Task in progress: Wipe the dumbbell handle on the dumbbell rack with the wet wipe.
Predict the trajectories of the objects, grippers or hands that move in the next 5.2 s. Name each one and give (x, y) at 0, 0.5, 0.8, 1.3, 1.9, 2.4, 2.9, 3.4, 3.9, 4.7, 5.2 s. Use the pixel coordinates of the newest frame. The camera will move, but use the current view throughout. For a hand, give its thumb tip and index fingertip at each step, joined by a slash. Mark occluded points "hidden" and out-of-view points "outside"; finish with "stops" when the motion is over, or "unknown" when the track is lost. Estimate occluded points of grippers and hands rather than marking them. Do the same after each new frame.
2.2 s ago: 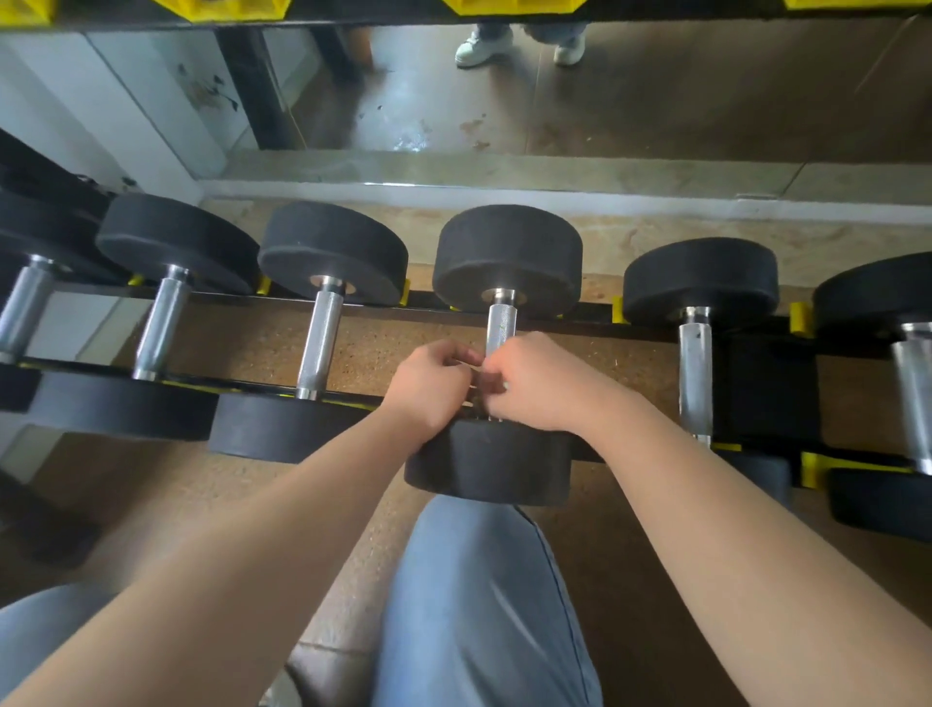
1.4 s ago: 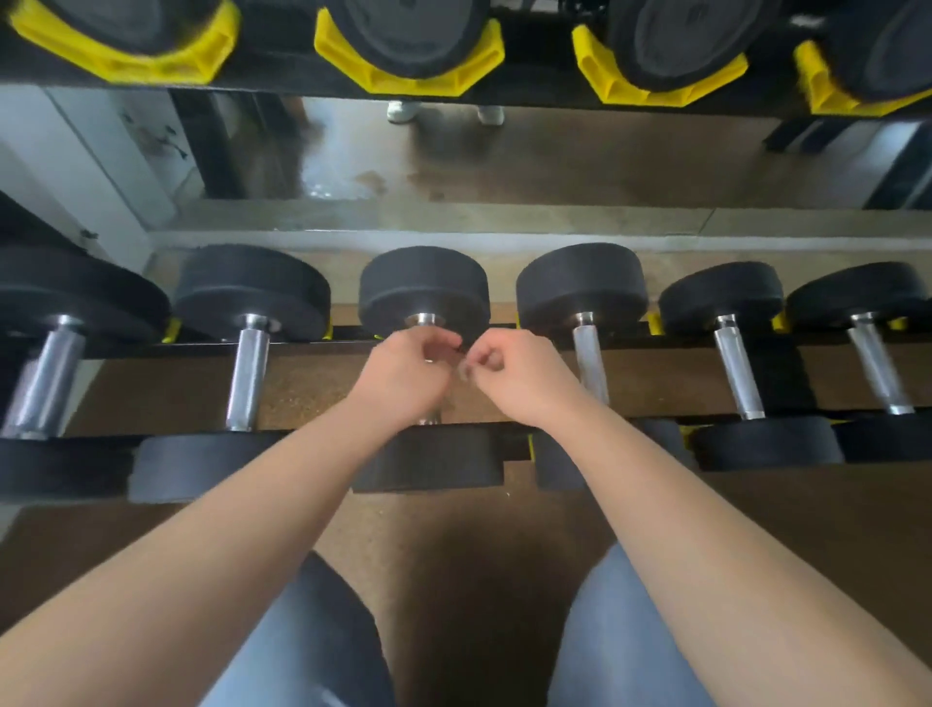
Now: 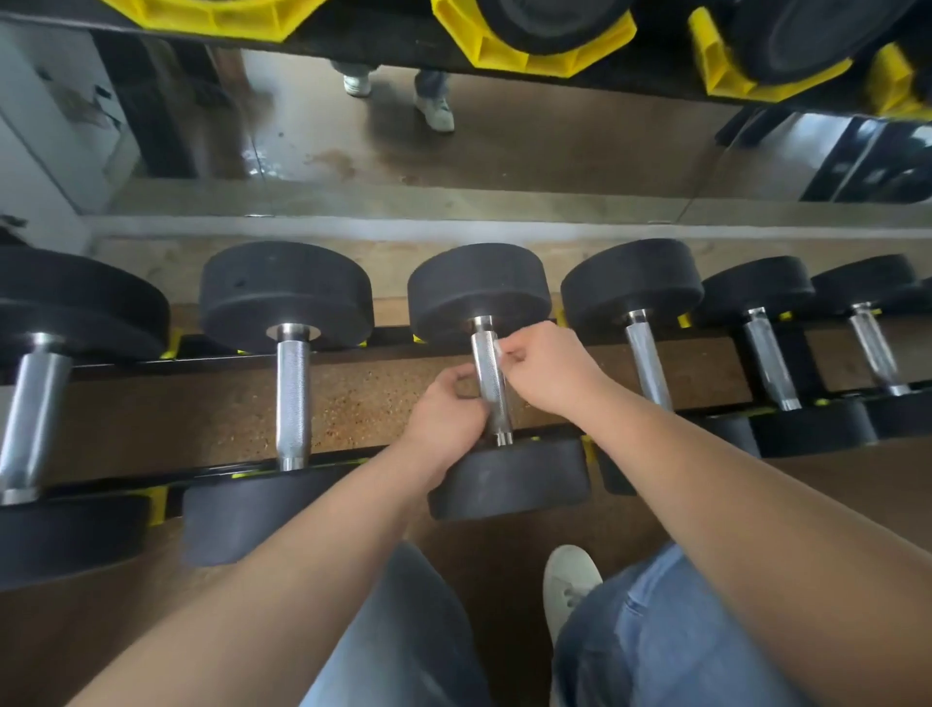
small white wet wipe: (499, 350) (504, 355) (515, 428) (516, 432) (507, 388) (501, 355) (507, 379) (509, 375) (504, 375) (501, 374) (513, 377)
left hand: (488, 407)/(480, 368) (492, 379)/(486, 372) (488, 380)/(478, 369) (485, 379)/(482, 365) (468, 357)/(471, 345) (473, 360)/(477, 354) (468, 367)/(477, 357) (488, 385)/(492, 376) (486, 380)/(502, 377) stops
right hand: (509, 355)/(491, 360) (510, 348)/(496, 349) (524, 435)/(519, 430) (520, 427)/(515, 432) (503, 374)/(487, 366) (512, 374)/(484, 364) (519, 401)/(502, 393) (513, 396)/(516, 400) (509, 382)/(522, 392) (527, 397)/(513, 387) (505, 427)/(510, 422)

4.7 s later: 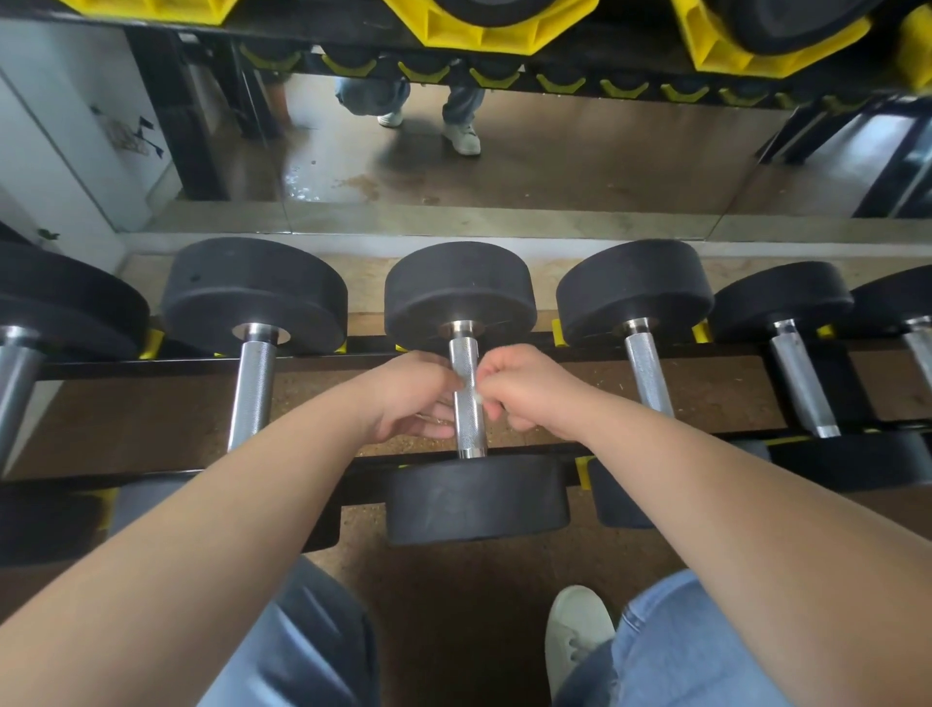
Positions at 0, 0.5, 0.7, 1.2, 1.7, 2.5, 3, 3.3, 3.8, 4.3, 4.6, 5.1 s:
small white wet wipe: (475, 382) (487, 386) (492, 388) (505, 392) (466, 396) (468, 371) (460, 378) (456, 382) (449, 389) hidden hidden hidden
left hand: (459, 390)/(478, 386) (459, 390)/(478, 386) (455, 391)/(476, 385) (454, 395)/(472, 383) (451, 397)/(458, 381) (480, 381)/(472, 365) (449, 412)/(452, 417) (443, 374)/(453, 390) (448, 399)/(457, 411) (448, 440)/(461, 432) (451, 361)/(462, 352) (464, 372)/(480, 368)
right hand: (504, 409)/(486, 397) (474, 440)/(479, 435) (466, 350)/(466, 354) (467, 408)/(456, 401) (469, 394)/(451, 392) (480, 363)/(471, 357) (497, 351)/(468, 356) (494, 349)/(464, 355) (486, 347)/(464, 355) (491, 349)/(467, 355) (490, 356)/(465, 355) (497, 347)/(472, 351)

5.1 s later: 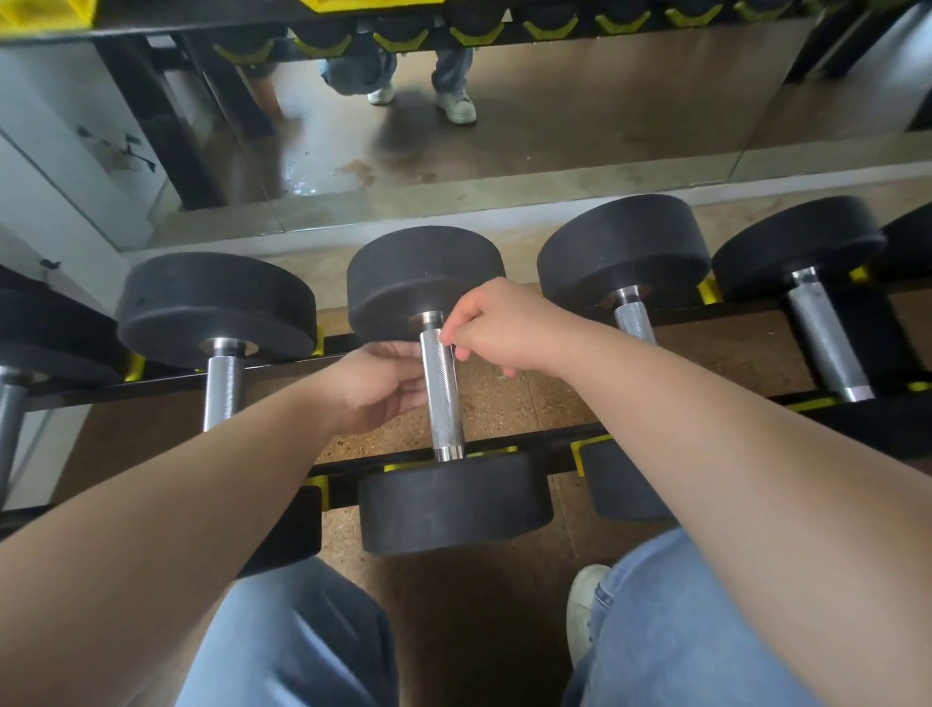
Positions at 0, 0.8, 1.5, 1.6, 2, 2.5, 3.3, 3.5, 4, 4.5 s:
small white wet wipe: hidden hidden hidden (454, 430) (444, 356) (450, 355) (265, 381) (203, 389) hidden hidden
left hand: (440, 365)/(457, 359) (418, 380)/(424, 379) (439, 371)/(444, 379) (445, 422)/(449, 430) (431, 351)/(445, 356) (431, 386)/(426, 362) (261, 380)/(260, 372) (201, 385)/(203, 381) (156, 430)/(196, 384) (170, 424)/(204, 381)
right hand: (465, 338)/(438, 345) (462, 341)/(434, 357) (476, 322)/(443, 338) (471, 333)/(446, 349) (436, 361)/(437, 355) (454, 350)/(449, 352) (263, 380)/(258, 372) (204, 391)/(198, 386) (232, 435)/(226, 440) (223, 376)/(211, 375)

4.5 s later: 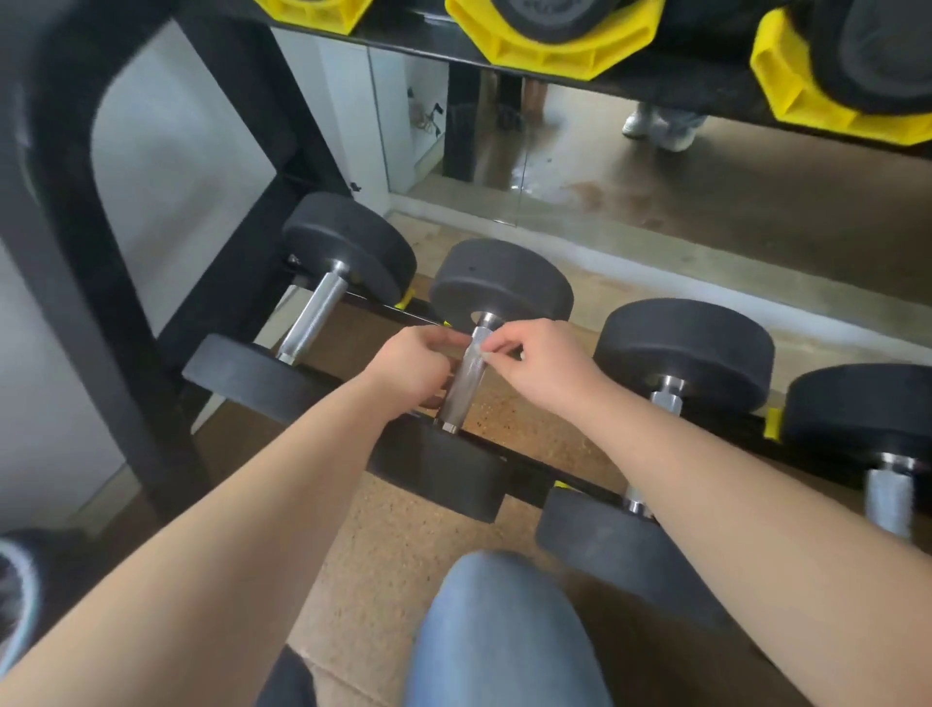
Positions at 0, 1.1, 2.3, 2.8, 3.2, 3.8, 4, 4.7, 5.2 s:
small white wet wipe: hidden hidden (495, 410) (487, 343) hidden hidden hidden (496, 351) (477, 365)
left hand: (439, 364)/(475, 344) (410, 372)/(449, 354) (411, 377)/(451, 346) (414, 375)/(454, 349) (419, 371)/(456, 350) (416, 376)/(456, 351) (413, 377)/(452, 350) (414, 373)/(450, 349) (432, 365)/(455, 353)
right hand: (491, 348)/(480, 342) (461, 390)/(454, 390) (467, 411)/(463, 417) (490, 343)/(483, 354) (478, 377)/(472, 378) (492, 377)/(475, 356) (466, 428)/(446, 418) (486, 372)/(478, 360) (476, 365)/(481, 371)

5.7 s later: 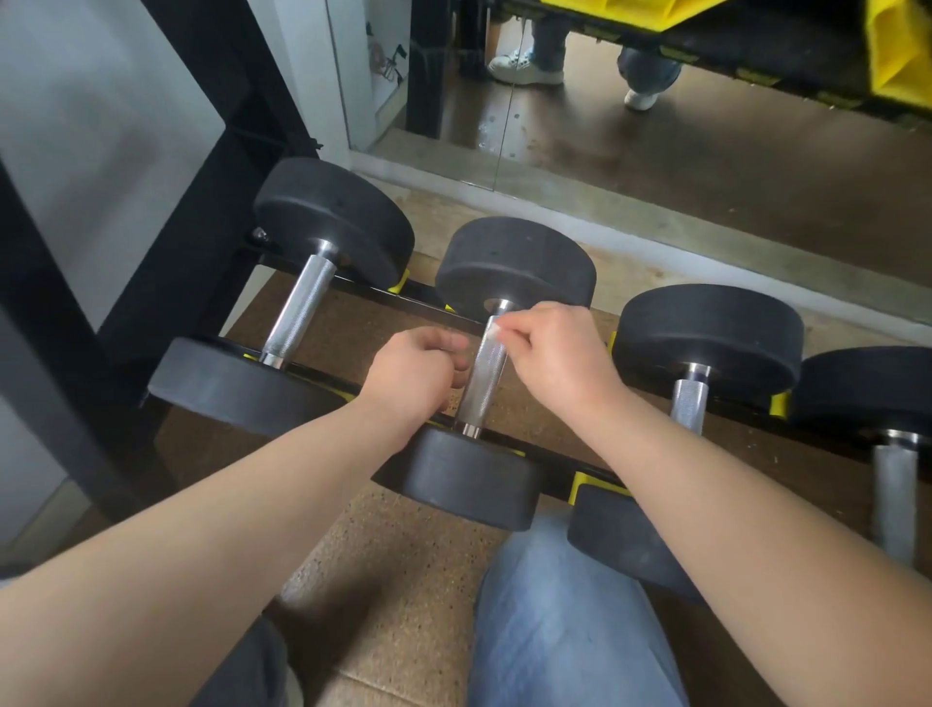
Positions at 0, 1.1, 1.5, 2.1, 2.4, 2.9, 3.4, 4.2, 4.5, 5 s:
small white wet wipe: (494, 328) (483, 349) (490, 326) (501, 320) (464, 419) (469, 363) hidden hidden (450, 415) (455, 408)
left hand: (439, 363)/(467, 341) (473, 351)/(479, 344) (489, 326)/(492, 325) (491, 324)/(493, 322) (449, 414)/(464, 413) (462, 375)/(465, 370) (487, 336)/(494, 344) (479, 382)/(494, 386) (454, 408)/(464, 415) (459, 405)/(455, 406)
right hand: (502, 326)/(489, 336) (492, 357)/(478, 348) (538, 355)/(510, 343) (510, 344)/(511, 343) stops

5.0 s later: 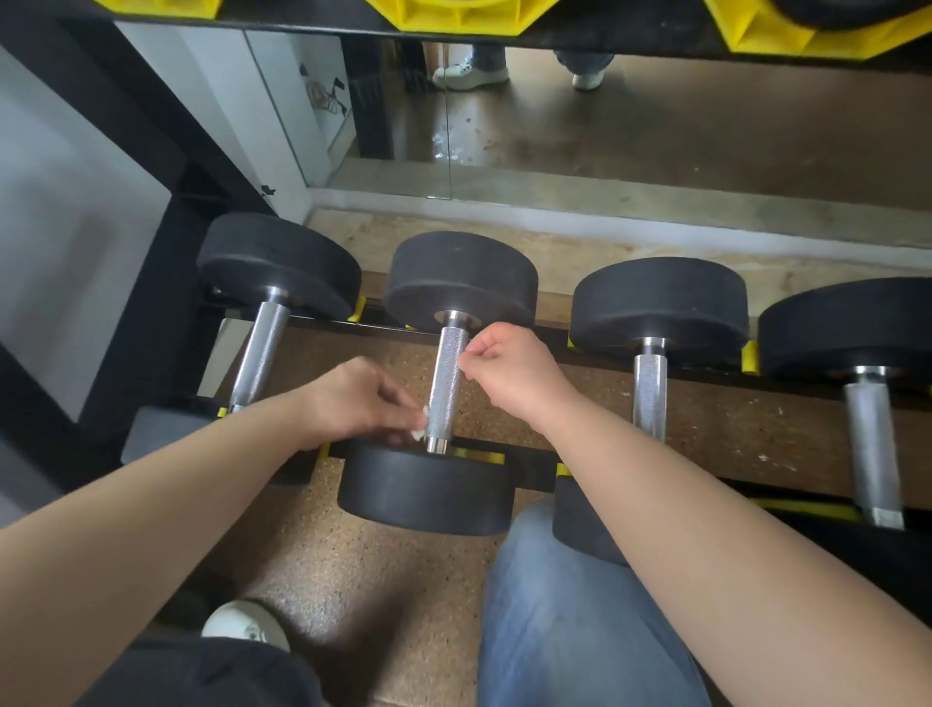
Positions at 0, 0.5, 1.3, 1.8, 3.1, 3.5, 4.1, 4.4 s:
small white wet wipe: (421, 424) (424, 436) (420, 421) (452, 375) (231, 352) hidden hidden hidden
left hand: (425, 421)/(422, 422) (422, 441)/(420, 439) (412, 435)/(426, 432) (444, 372)/(443, 371) (232, 361)/(229, 345) (182, 361)/(217, 332) (183, 362)/(222, 342) (192, 360)/(218, 341)
right hand: (461, 352)/(463, 354) (462, 352)/(461, 355) (459, 371)/(464, 360) (440, 395)/(464, 359) (227, 370)/(218, 333) (243, 359)/(236, 360) (240, 406)/(242, 406) (252, 325)/(252, 324)

